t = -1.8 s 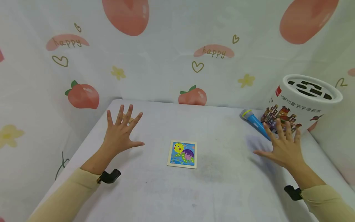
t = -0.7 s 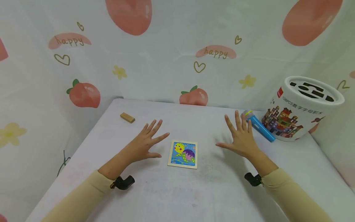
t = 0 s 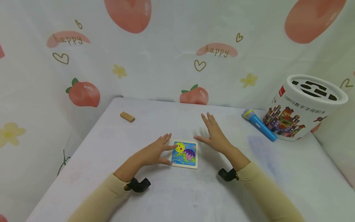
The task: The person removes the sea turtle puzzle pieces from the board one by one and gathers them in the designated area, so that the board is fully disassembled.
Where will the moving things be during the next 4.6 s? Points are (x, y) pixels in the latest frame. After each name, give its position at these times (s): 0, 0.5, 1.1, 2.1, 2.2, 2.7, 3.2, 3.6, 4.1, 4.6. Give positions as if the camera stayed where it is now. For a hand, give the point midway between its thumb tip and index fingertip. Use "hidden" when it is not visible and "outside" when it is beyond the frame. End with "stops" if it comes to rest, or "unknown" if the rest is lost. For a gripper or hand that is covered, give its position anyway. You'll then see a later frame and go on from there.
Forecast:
blue corner puzzle piece with yellow turtle face: (178, 146) (178, 146) (178, 146) (178, 145) (178, 145) (179, 145) (184, 142) (199, 142) (212, 143) (213, 146)
right hand: (196, 126) (182, 135) (173, 144) (173, 145) (174, 144) (176, 144) (183, 140) (199, 140) (212, 141) (213, 143)

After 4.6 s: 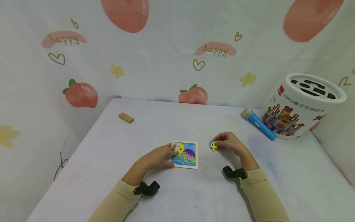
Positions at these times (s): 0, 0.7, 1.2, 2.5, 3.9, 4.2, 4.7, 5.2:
blue edge puzzle piece with yellow tab: (185, 146) (185, 146) (185, 146) (185, 146) (184, 146) (184, 145) (186, 144) (195, 144)
right hand: (213, 143) (214, 144) (212, 140) (180, 145) (182, 144) (182, 144) (185, 142) (194, 142)

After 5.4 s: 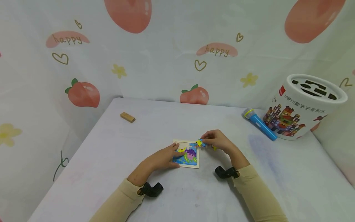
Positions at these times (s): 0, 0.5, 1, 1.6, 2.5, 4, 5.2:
blue edge puzzle piece with yellow tab: (202, 144) (212, 143) (222, 144) (226, 145) stops
right hand: (201, 141) (211, 140) (222, 142) (226, 143) (225, 144) (220, 139) (190, 146)

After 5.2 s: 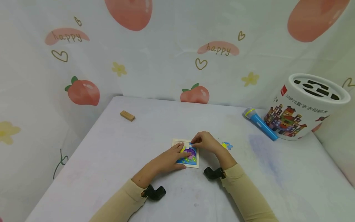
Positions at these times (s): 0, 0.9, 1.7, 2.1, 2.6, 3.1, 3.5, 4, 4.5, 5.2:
blue corner puzzle piece with purple shell patch: (192, 146) (192, 146) (193, 146) (192, 145) (192, 145) (194, 145) (202, 144) (212, 143) (223, 144) (238, 144)
right hand: (190, 145) (189, 146) (189, 146) (189, 145) (189, 144) (192, 144) (200, 142) (211, 142) (223, 141) (238, 142)

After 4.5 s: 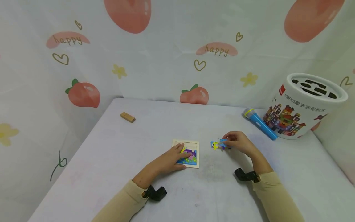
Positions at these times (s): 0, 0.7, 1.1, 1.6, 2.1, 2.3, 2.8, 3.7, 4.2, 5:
blue corner puzzle piece with purple shell patch: (223, 144) (238, 144) stops
right hand: (223, 141) (238, 141) (238, 143) (238, 144) (238, 145) (238, 146) (238, 147) (230, 139) (207, 139) (178, 149)

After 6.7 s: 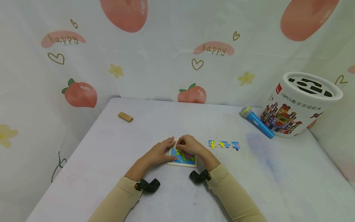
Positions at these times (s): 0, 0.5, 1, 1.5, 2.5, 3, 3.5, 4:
blue puzzle piece with green-yellow turtle flipper: (176, 152) (176, 151) (176, 150) (176, 150) (197, 151) (207, 154) (213, 156) (214, 156)
right hand: (175, 148) (175, 149) (175, 150) (175, 149) (198, 149) (208, 152) (214, 154) (215, 154)

